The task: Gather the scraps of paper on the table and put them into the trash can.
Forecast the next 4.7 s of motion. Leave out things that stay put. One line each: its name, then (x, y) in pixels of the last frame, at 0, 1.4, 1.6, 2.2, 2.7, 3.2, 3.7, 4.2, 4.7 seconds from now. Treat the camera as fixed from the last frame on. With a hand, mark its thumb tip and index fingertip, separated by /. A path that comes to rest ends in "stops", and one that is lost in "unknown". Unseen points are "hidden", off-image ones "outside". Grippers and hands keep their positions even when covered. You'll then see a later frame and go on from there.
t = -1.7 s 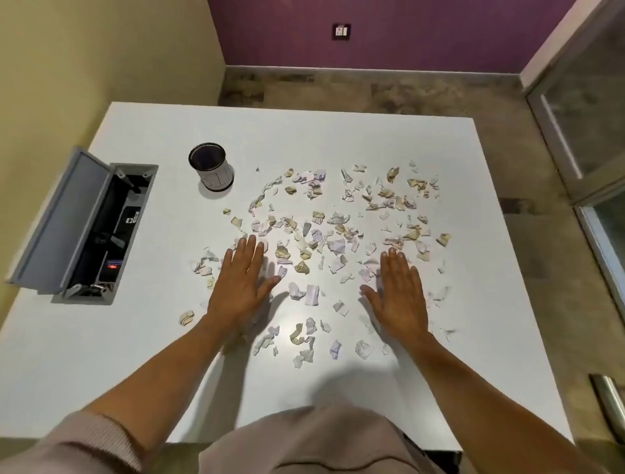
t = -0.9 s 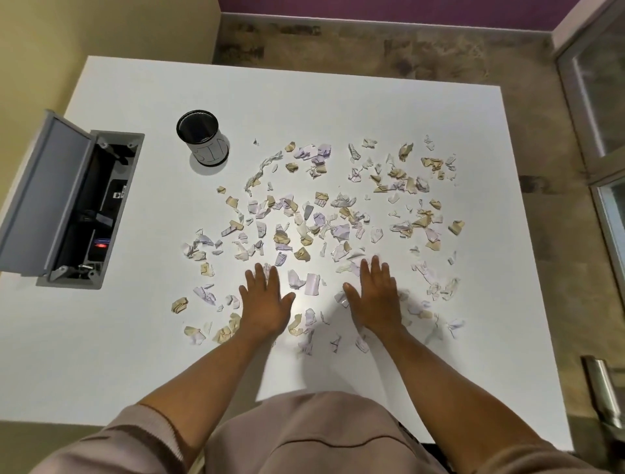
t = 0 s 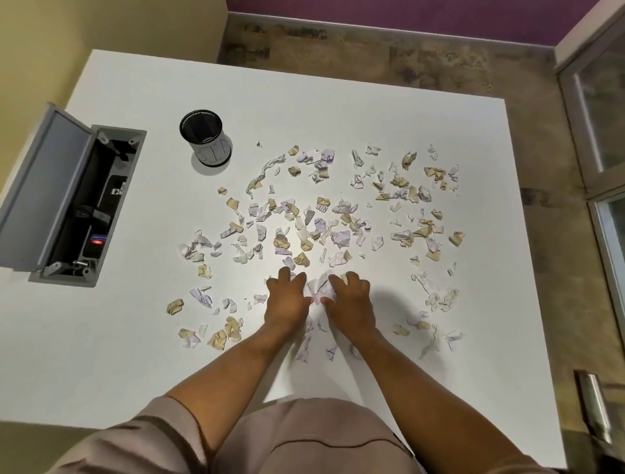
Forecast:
bunch of white and lilac paper scraps: (304, 285) (257, 235) (232, 192) (204, 122) (199, 131) (199, 131) hidden hidden hidden
bunch of white and lilac paper scraps: (326, 285) (299, 237) (282, 202) (264, 168) (252, 141) (221, 121) (201, 130) (207, 137) (207, 137)
left hand: (310, 296)/(303, 281) (258, 235)/(253, 227) (235, 193)/(230, 184) (203, 124)/(201, 118) (183, 123)/(192, 109) (226, 215)/(223, 200) (228, 219)/(227, 205) stops
right hand: (323, 301)/(331, 278) (300, 234)/(304, 225) (275, 200)/(279, 193) (254, 163)/(257, 156) (243, 138)/(247, 129) (213, 115)/(216, 107) (206, 119)/(198, 114) (244, 128)/(231, 120) (277, 211)/(265, 193)

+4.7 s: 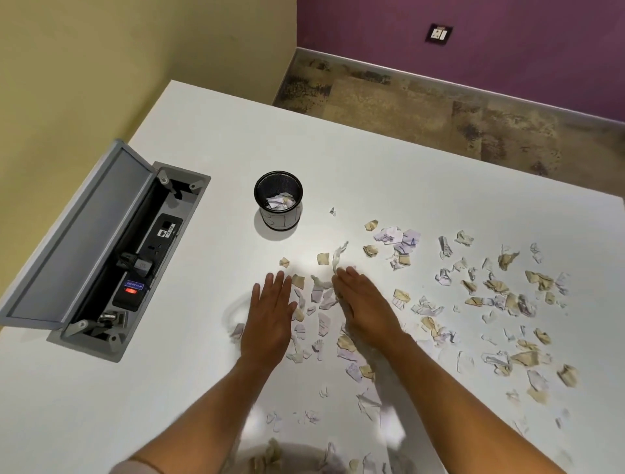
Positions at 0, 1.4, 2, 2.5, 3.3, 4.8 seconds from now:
bunch of crumpled pale paper scraps: hidden (322, 300) (322, 300) (343, 305) (338, 311) (288, 191)
bunch of lilac and tan paper scraps: (398, 242) (398, 242) (366, 279) (372, 299) (384, 324) (368, 293)
left hand: (290, 302)/(287, 277) (308, 293)/(304, 275) (301, 300)/(310, 283) (357, 347)/(349, 304) (332, 324)/(334, 314) (276, 185)/(284, 187)
right hand: (346, 300)/(335, 275) (358, 264)/(358, 249) (360, 302)/(358, 279) (356, 340)/(364, 301) (399, 330)/(397, 317) (372, 305)/(369, 287)

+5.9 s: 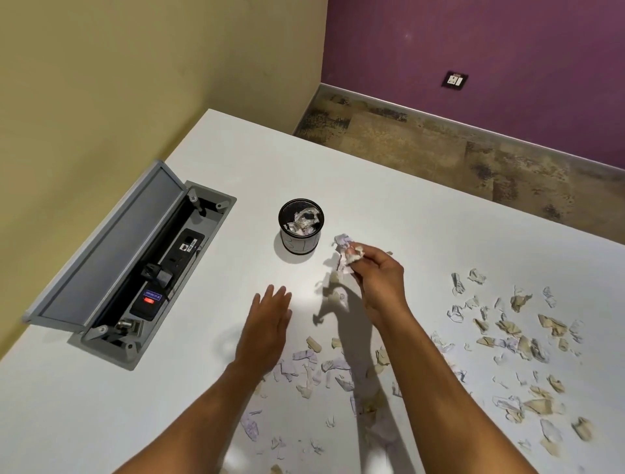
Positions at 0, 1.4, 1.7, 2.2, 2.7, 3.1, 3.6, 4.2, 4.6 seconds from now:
bunch of lilac and tan paper scraps: (347, 254) (294, 225) (297, 225) stops
small bunch of white paper scraps: hidden hidden hidden hidden hidden hidden hidden (359, 375) (362, 399)
left hand: (285, 309)/(289, 292) (289, 316)/(290, 295) (289, 315)/(290, 295) (290, 316)/(289, 293) (293, 322)/(295, 300) (321, 329)/(324, 309) (321, 331)/(324, 310) (363, 393)/(359, 352) (357, 427)/(358, 390)
right hand: (347, 261)/(349, 249) (297, 226)/(288, 224) (295, 225)/(293, 225) (345, 244)/(328, 237) (337, 354)/(330, 328) (389, 283)/(398, 263) (370, 322)/(369, 296) (399, 392)/(410, 361) (383, 437)/(403, 398)

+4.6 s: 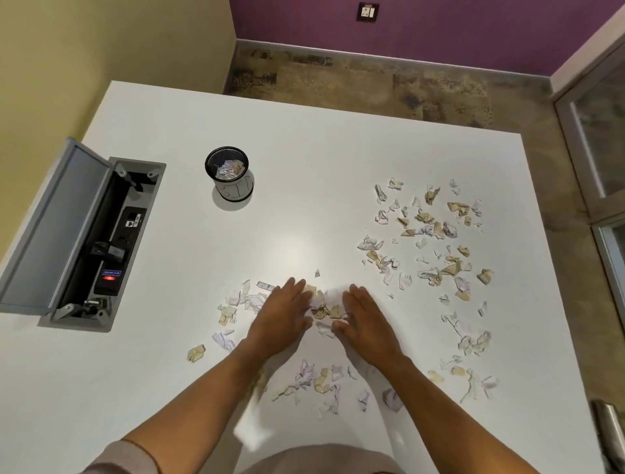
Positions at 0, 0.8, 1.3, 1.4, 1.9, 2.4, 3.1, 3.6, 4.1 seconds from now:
small bunch of white paper scraps: (311, 296) (307, 301) (301, 309) (300, 305) (273, 247) (226, 154) (232, 159) (225, 161) hidden
bunch of white and tan paper scraps: (335, 303) (333, 306) (335, 306) (335, 300) (314, 253) (298, 225) (290, 220) (270, 188) (229, 159)
left hand: (312, 318)/(309, 293) (311, 313)/(309, 309) (294, 312)/(301, 310) (295, 309)/(302, 304) (275, 240)/(269, 230) (228, 148)/(222, 138) (223, 158)/(225, 149) (238, 245)/(238, 233) (243, 253)/(239, 236)
right hand: (334, 320)/(347, 290) (333, 322)/(331, 310) (339, 310)/(338, 306) (338, 307)/(339, 301) (313, 268)/(313, 263) (299, 241)/(297, 236) (291, 234)/(290, 229) (272, 201)/(272, 197) (247, 160)/(237, 162)

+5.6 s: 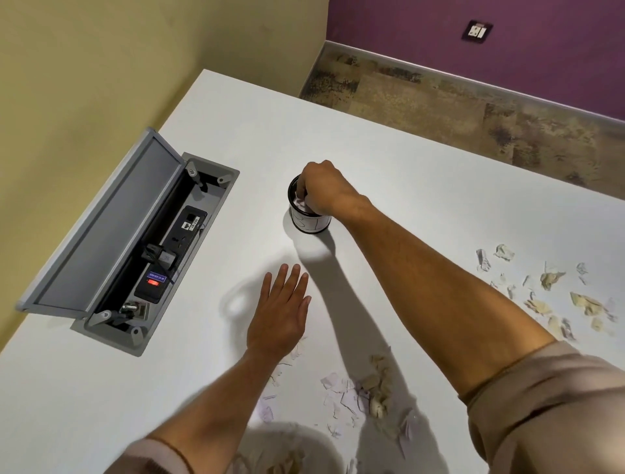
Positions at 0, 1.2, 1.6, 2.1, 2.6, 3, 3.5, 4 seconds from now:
bunch of white and tan paper scraps: (302, 203) (316, 209) stops
bunch of lilac and cream paper scraps: hidden (339, 426) (339, 426) (348, 432) (348, 447) (351, 454) (352, 451) (349, 449)
bunch of tan and white paper scraps: hidden (381, 436) (380, 436) (379, 437) (381, 458) (374, 454) (376, 458) (387, 457)
left hand: (305, 298)/(302, 275) (315, 431)/(317, 390) (288, 454)/(255, 406) outside/(341, 403) outside/(357, 440) outside/(356, 424) (354, 461)/(358, 450) (353, 450)/(351, 439)
right hand: (313, 196)/(304, 190) (396, 451)/(406, 413) outside/(434, 449) outside/(402, 416) outside/(382, 465) outside/(386, 435) outside (391, 459)/(388, 452)

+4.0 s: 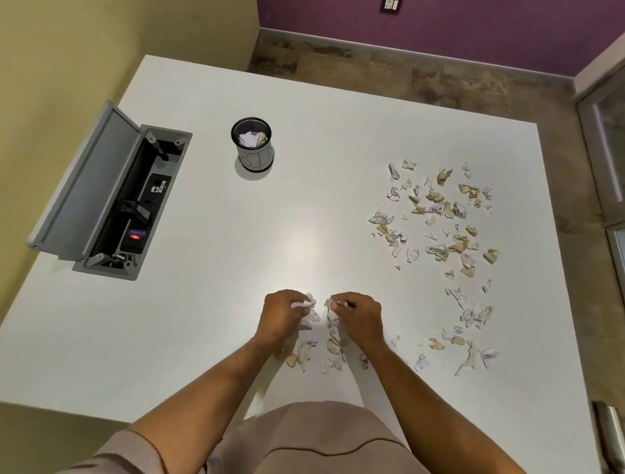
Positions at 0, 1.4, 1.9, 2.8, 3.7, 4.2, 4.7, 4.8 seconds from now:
bunch of lilac and cream paper scraps: (307, 309) (256, 133) (261, 134) (252, 133) (252, 133) hidden hidden hidden
bunch of tan and white paper scraps: (335, 309) (301, 188) (298, 189) (295, 187) (260, 120) (248, 138) (257, 133) (260, 136)
left hand: (308, 305)/(307, 301) (257, 131)/(254, 129) (263, 131)/(256, 129) (244, 123)/(254, 121) (245, 172)/(243, 175) (231, 164)/(236, 166) (251, 126)/(252, 127) (258, 129)/(257, 129)
right hand: (334, 303)/(332, 300) (302, 181)/(300, 177) (301, 180)/(297, 176) (296, 180)/(293, 174) (255, 111)/(255, 107) (255, 135)/(243, 126) (268, 132)/(263, 129) (265, 131)/(264, 127)

